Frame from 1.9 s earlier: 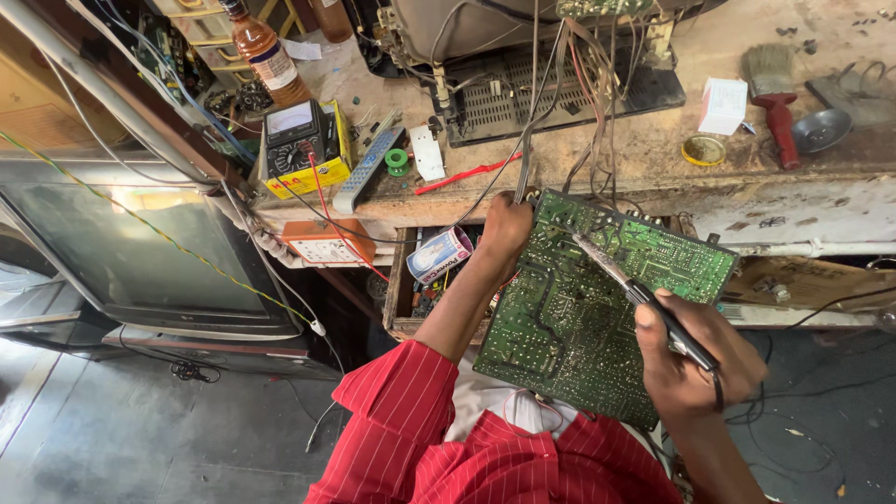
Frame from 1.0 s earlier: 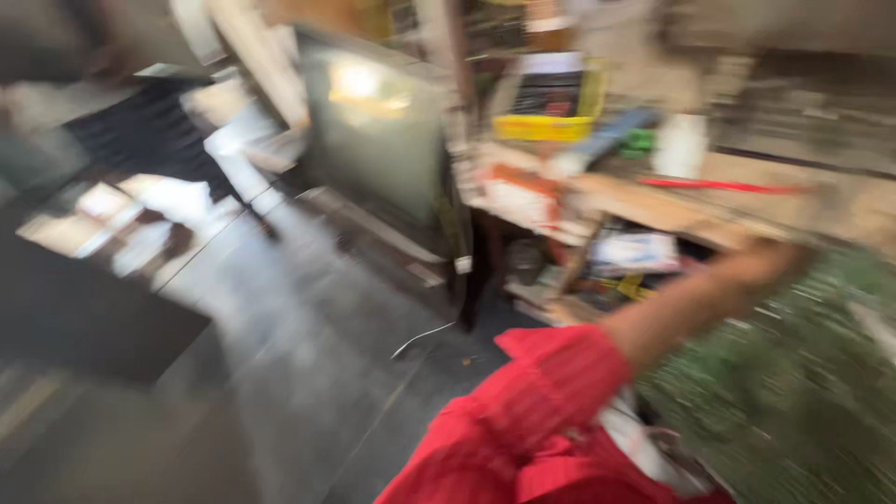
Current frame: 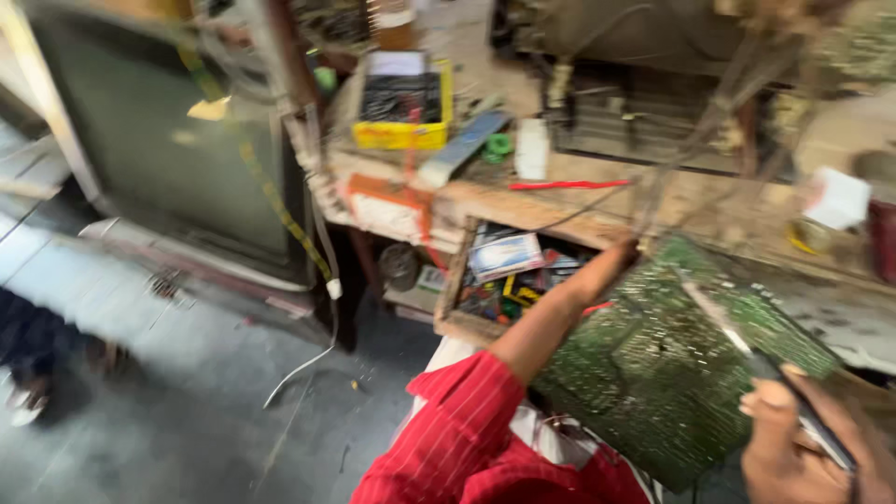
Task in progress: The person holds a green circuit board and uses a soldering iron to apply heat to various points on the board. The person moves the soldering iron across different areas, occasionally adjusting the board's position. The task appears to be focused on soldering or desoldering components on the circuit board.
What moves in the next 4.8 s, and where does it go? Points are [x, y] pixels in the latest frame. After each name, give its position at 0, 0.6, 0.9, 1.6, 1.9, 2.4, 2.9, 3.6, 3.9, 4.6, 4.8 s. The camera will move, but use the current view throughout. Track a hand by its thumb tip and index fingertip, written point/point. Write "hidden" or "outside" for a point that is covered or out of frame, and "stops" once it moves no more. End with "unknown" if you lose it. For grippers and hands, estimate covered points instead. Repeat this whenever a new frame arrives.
black-handled soldering iron: [759, 364] [739, 365] [724, 363] [699, 370] [691, 366] [684, 363] [688, 356] [693, 363] [706, 371] [710, 379] [711, 379]
left hand: [639, 231]/[657, 239] [620, 221]/[657, 260] [619, 224]/[655, 262] [618, 226]/[643, 258] [616, 230]/[637, 247] [616, 238]/[636, 241] [616, 227]/[646, 258] [619, 237]/[641, 233] [621, 243]/[645, 241] [617, 241]/[653, 272] [623, 248]/[651, 275]
right hand: [772, 379]/[791, 364] [759, 381]/[776, 367] [743, 381]/[760, 364] [695, 381]/[732, 374] [683, 384]/[722, 374] [672, 373]/[713, 367] [679, 366]/[720, 367] [682, 371]/[722, 371] [696, 379]/[739, 374] [705, 400]/[745, 389] [704, 389]/[746, 384]

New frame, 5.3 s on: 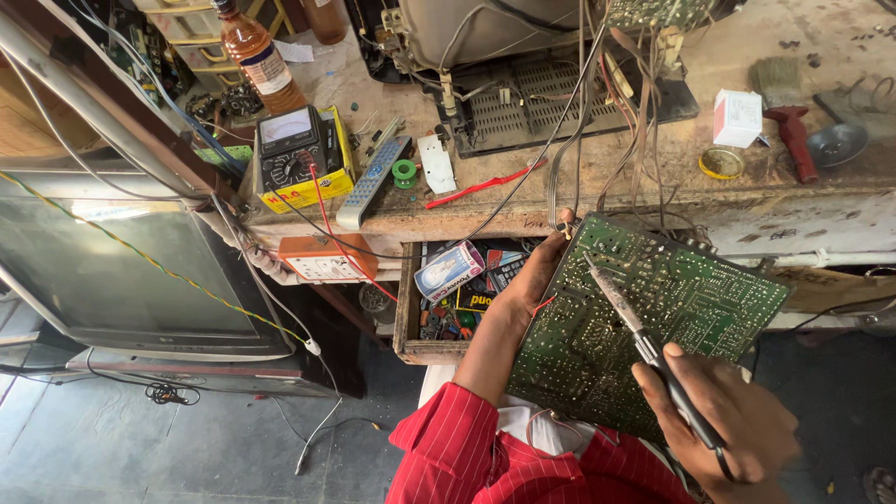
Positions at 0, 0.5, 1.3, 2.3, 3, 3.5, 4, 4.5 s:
black-handled soldering iron: [648, 347] [687, 355] [667, 365] [674, 367] [681, 367] [669, 366] [664, 352] [672, 348]
right hand: [640, 369]/[672, 346] [699, 373]/[723, 353] [663, 387]/[691, 363] [674, 383]/[702, 360] [680, 389]/[708, 364] [670, 387]/[699, 362] [661, 374]/[691, 349] [681, 367]/[697, 341]

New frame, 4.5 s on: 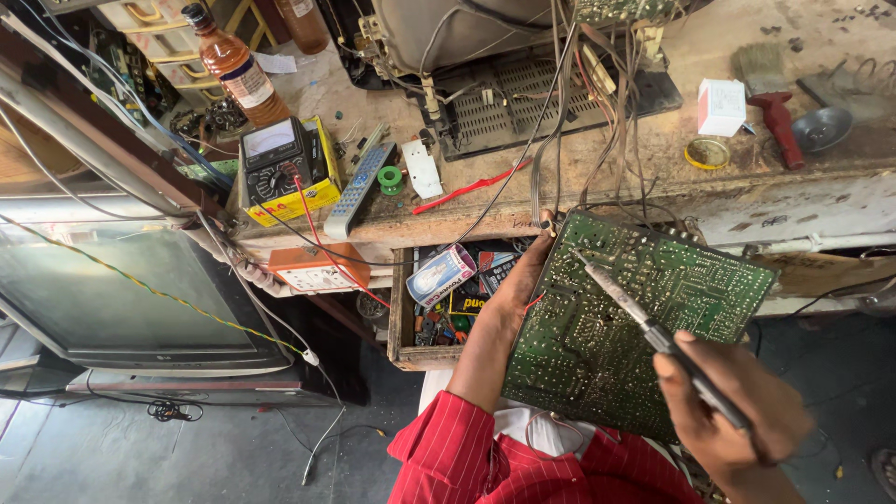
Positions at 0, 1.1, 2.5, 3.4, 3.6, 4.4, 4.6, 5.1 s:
black-handled soldering iron: [658, 337] [678, 278] [672, 283] [664, 284] [664, 286] [668, 308] [669, 319] [649, 348]
right hand: [667, 357]/[682, 329] [725, 275]/[713, 293] [716, 288]/[695, 312] [707, 284]/[689, 309] [707, 292]/[689, 312] [690, 321]/[695, 309] [690, 329]/[697, 317] [644, 362]/[672, 340]

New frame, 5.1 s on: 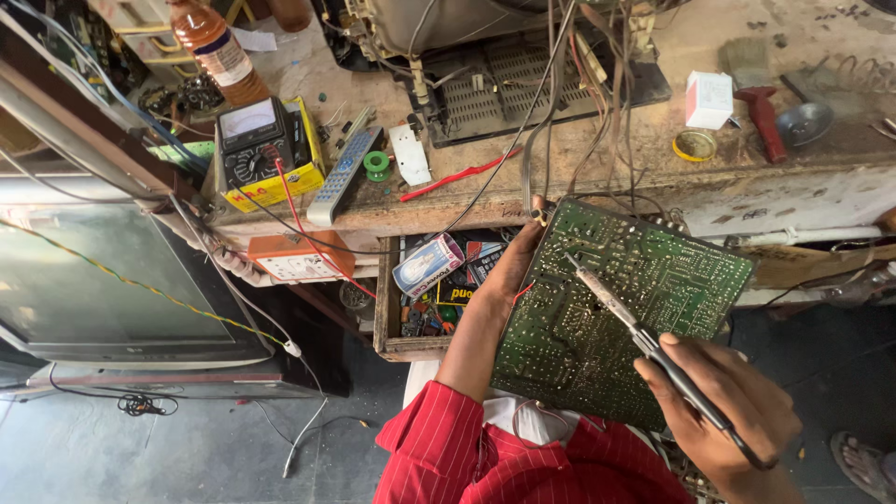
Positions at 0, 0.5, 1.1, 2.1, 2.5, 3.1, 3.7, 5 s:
black-handled soldering iron: [647, 343] [645, 345] [655, 343] [659, 341] [666, 339] [686, 317] [706, 289] [708, 231]
right hand: [642, 357]/[671, 335] [636, 368]/[669, 339] [653, 365]/[686, 338] [653, 361]/[691, 338] [661, 362]/[697, 334] [688, 338]/[722, 312] [721, 303]/[730, 276] [727, 245]/[735, 226]

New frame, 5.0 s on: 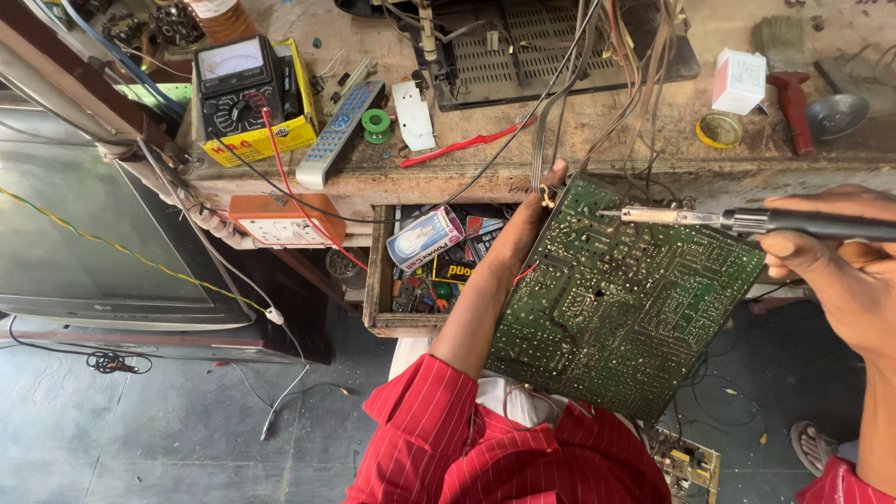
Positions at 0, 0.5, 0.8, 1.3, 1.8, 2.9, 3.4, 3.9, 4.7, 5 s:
black-handled soldering iron: [745, 220] [745, 237] [738, 243] [728, 258] [723, 264] [706, 288] [696, 288] [702, 295] [694, 302] [695, 298]
left hand: [554, 175]/[582, 197] [549, 172]/[572, 177] [541, 176]/[557, 174] [537, 181]/[550, 172] [537, 183]/[549, 172] [538, 172]/[549, 187] [535, 173]/[544, 183] [534, 172]/[537, 182] [555, 202]/[550, 198] [562, 198]/[553, 195]
right hand: [766, 237]/[776, 216] [757, 256]/[773, 229] [746, 261]/[768, 232] [739, 277]/[768, 250] [742, 278]/[759, 251] [725, 303]/[734, 285] [699, 297]/[727, 292] [704, 305]/[732, 299] stops

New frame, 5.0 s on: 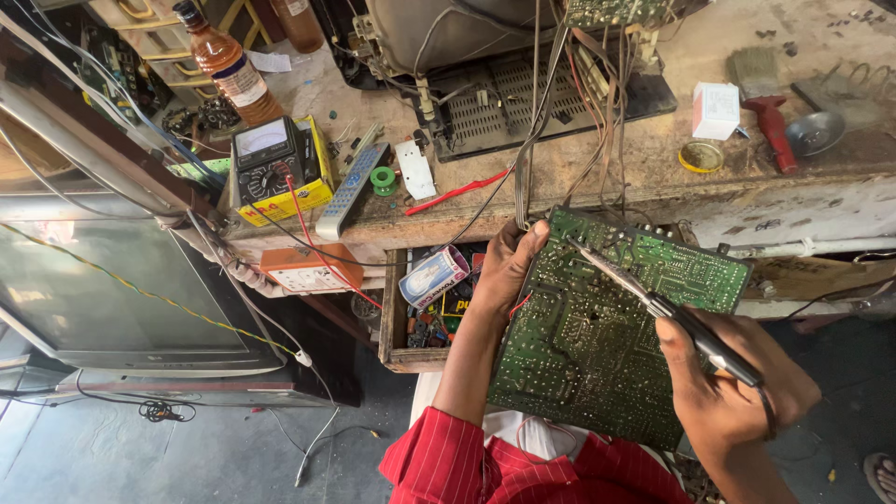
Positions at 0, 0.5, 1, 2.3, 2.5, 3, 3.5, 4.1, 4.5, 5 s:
black-handled soldering iron: [661, 308] [661, 306] [666, 305] [693, 288] [694, 289] [691, 290] [675, 316] [648, 349] [637, 353] [646, 350]
left hand: [544, 226]/[542, 224] [547, 225]/[545, 231] [547, 223]/[543, 231] [531, 211]/[559, 226] [520, 203]/[548, 219] [538, 213]/[554, 211] [546, 201]/[569, 211] [560, 213]/[575, 213] stops
right hand: [666, 313]/[692, 307] [664, 318]/[692, 309] [670, 315]/[694, 299] [735, 291]/[734, 304] [734, 291]/[729, 305] [724, 307]/[720, 307] [683, 323]/[703, 310] [648, 370]/[683, 331] [634, 368]/[659, 343] [643, 368]/[671, 337]

